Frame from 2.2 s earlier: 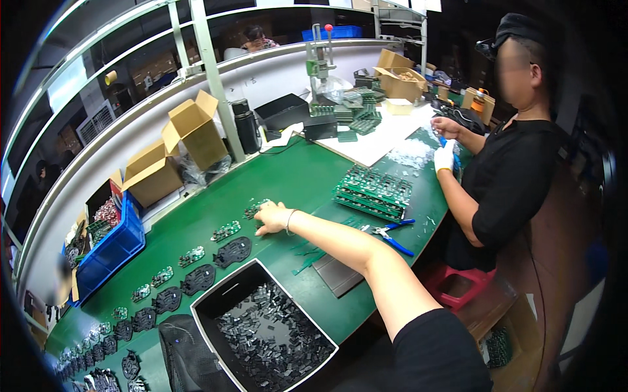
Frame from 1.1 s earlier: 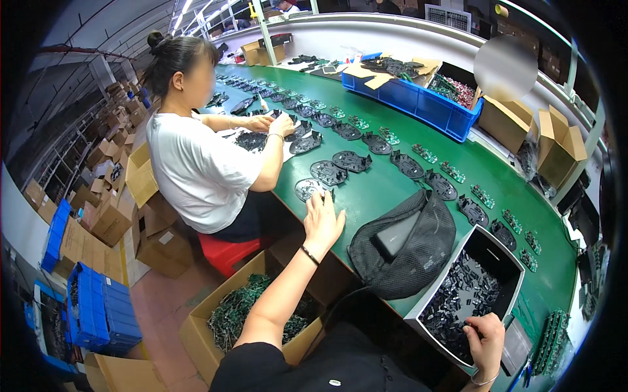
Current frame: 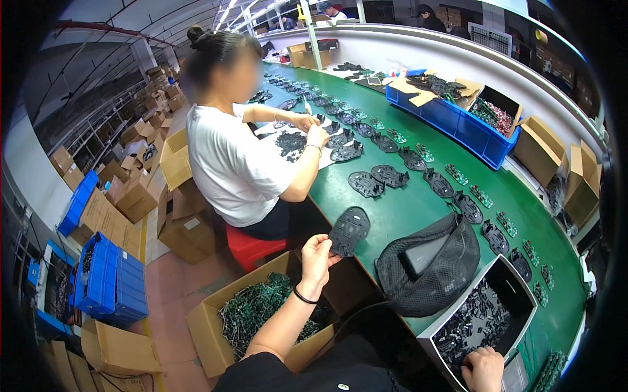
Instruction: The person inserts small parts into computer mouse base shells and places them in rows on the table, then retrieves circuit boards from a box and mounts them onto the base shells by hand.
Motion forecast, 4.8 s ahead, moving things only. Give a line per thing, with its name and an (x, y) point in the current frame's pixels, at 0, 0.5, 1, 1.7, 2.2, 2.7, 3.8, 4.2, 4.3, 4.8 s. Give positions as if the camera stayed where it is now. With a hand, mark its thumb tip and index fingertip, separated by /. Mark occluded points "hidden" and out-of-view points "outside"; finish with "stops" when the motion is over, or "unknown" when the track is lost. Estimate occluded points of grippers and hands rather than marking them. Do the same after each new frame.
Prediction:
black mouse base shell: (349, 231) (412, 259) (465, 281) (506, 297) (503, 300) (507, 297) (517, 297) (546, 292) (563, 286) (554, 301)
left hand: (329, 239)/(330, 236) (386, 237)/(396, 245) (447, 260)/(451, 263) (474, 277)/(477, 278) (472, 278)/(475, 282) (474, 280)/(477, 283) (476, 283)/(479, 287) (470, 271)/(475, 280) (472, 275)/(476, 280) (471, 293)/(472, 284)
right hand: (470, 366)/(469, 363) (467, 369)/(469, 366) (470, 363)/(469, 357) (517, 326)/(512, 316) (524, 320)/(522, 310) (520, 307)/(522, 304) (493, 307)/(499, 278) (503, 320)/(520, 280) (531, 311)/(547, 276) (537, 317)/(550, 300)

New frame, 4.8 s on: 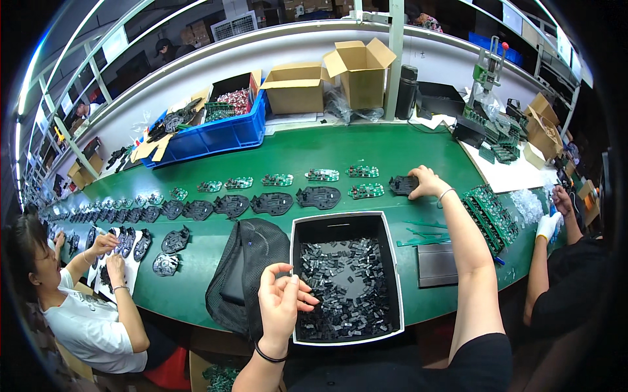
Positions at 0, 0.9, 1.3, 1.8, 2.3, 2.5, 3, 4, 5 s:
black mouse base shell: (403, 185) (403, 180) (403, 180) (403, 180) (391, 183) (386, 184) (355, 193) (338, 194) (338, 194)
black mouse base shell: (176, 241) (176, 241) (176, 241) (176, 241) (176, 241) (176, 241) (176, 241) (191, 242) (338, 280)
green mouse circuit board: (366, 191) (359, 187) (393, 164) (394, 165) (382, 165) stops
left hand: (294, 276)/(291, 267) (295, 280)/(292, 272) (295, 283)/(290, 275) (293, 282)/(289, 274) (296, 283)/(293, 275) (300, 282)/(297, 273) (236, 281)/(234, 273) (203, 254)/(200, 251) (320, 310)/(326, 300)
right hand: (411, 200)/(410, 176) (367, 194)/(365, 179) (398, 172)/(400, 160) (397, 181)/(407, 176) (395, 199)/(400, 178) (390, 199)/(394, 178) (364, 192)/(365, 170) (359, 301)/(354, 299) (369, 240)/(357, 235)

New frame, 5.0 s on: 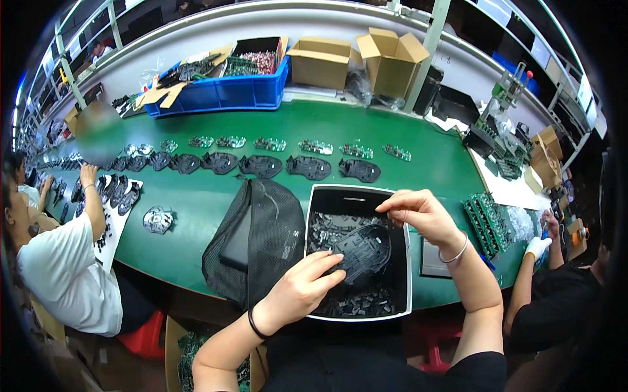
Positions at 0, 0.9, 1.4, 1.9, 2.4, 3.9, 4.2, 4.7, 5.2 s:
black mouse base shell: (360, 252) (360, 261) (362, 260) (368, 257) (398, 170) (374, 173) stops
black mouse base shell: (158, 220) (158, 220) (158, 220) (158, 220) (158, 220) (188, 217) (262, 236) (331, 257) (354, 264)
left hand: (331, 283)/(341, 273) (331, 287)/(342, 276) (331, 288)/(343, 278) (337, 284)/(347, 275) (257, 237)/(257, 233) (201, 235)/(199, 229) (267, 274)/(265, 260) (317, 286)/(322, 273) (324, 291)/(330, 281)
right hand: (391, 217)/(380, 210) (362, 242)/(364, 236) (362, 248)/(362, 238) (381, 272)/(369, 230) (404, 184)/(407, 162) (358, 277)/(354, 272) (363, 279)/(357, 275) (389, 234)/(378, 234) (394, 243)/(386, 238)

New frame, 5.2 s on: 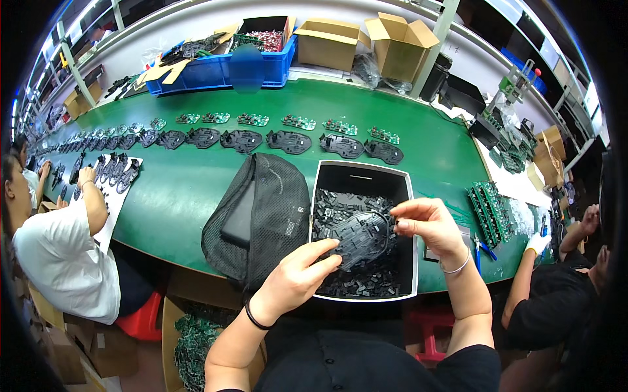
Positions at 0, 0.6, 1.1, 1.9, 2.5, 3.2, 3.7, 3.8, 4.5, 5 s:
black mouse base shell: (361, 241) (363, 241) (367, 244) (416, 156) (395, 155) stops
left hand: (330, 268)/(336, 257) (329, 274)/(339, 262) (330, 273)/(342, 263) (336, 265)/(341, 249) (237, 275)/(232, 265) (237, 326)/(225, 325) (243, 317)/(232, 312) (245, 320)/(233, 318) (242, 313)/(235, 312) (249, 316)/(237, 315)
right hand: (402, 220)/(394, 216) (360, 235)/(358, 222) (377, 234)/(363, 207) (422, 171)/(423, 145) (423, 170)/(415, 144) (397, 248)/(393, 242) (385, 244)/(380, 239) (384, 242)/(379, 237) (384, 247)/(380, 241) (382, 247)/(377, 242)

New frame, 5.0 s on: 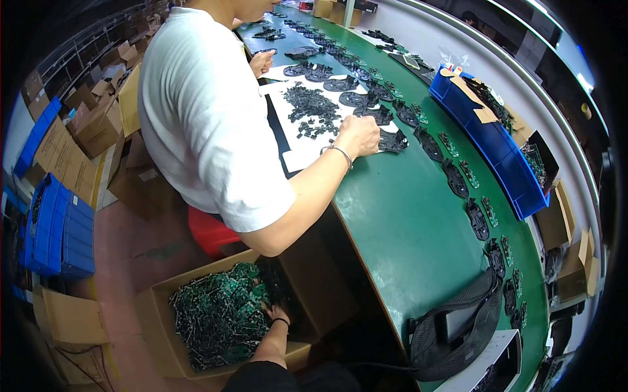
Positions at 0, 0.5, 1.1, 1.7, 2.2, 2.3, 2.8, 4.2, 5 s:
bunch of green circuit boards: hidden hidden (271, 289) (255, 290) (475, 300) (492, 310) (481, 312) (481, 317) (479, 330)
green mouse circuit board: hidden hidden hidden hidden hidden hidden hidden (537, 337) (527, 324)
left hand: (289, 311)/(280, 299) (285, 300)/(281, 295) (274, 295)/(269, 294) (264, 294)/(265, 291) (474, 283)/(472, 274) (495, 294)/(491, 286) (487, 290)/(489, 284) (495, 278)/(488, 287) (499, 257)/(496, 260)
right hand: outside outside outside outside outside (516, 376)/(522, 367) (505, 283)/(506, 278) (526, 313)/(529, 305) (528, 327)/(527, 329)

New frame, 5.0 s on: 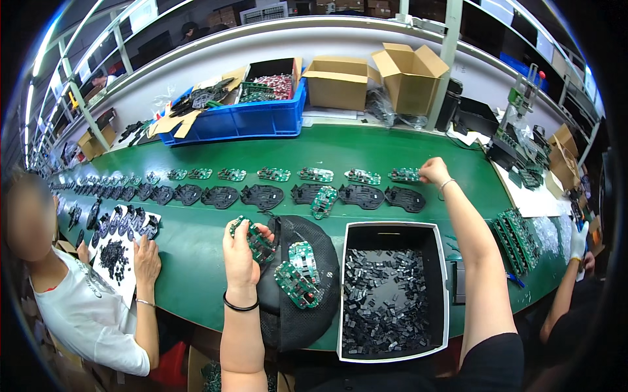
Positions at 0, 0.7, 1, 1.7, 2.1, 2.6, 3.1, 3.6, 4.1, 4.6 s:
green mouse circuit board: (324, 201) (320, 202) (318, 195) (435, 182) stops
green mouse circuit board: (253, 241) (251, 240) (249, 239) (269, 237) (277, 232) (304, 253) (344, 227) (461, 184) (453, 186) (474, 205)
left hand: (245, 220)/(249, 223) (250, 220)/(254, 222) (249, 219)/(253, 220) (235, 221)/(258, 222) (238, 219)/(261, 222) (254, 223)/(271, 218) (240, 229)/(257, 217) (255, 230)/(263, 226) (267, 231)/(271, 227) (292, 224)/(293, 221)
right hand: (418, 171)/(420, 171) (330, 186)/(318, 188) (328, 178)/(322, 176) (444, 174)/(442, 174) (430, 175)/(429, 172) (268, 228)/(267, 219) (310, 195)/(300, 189) (470, 180)/(471, 180) (459, 180)/(461, 178) (393, 286)/(404, 276)

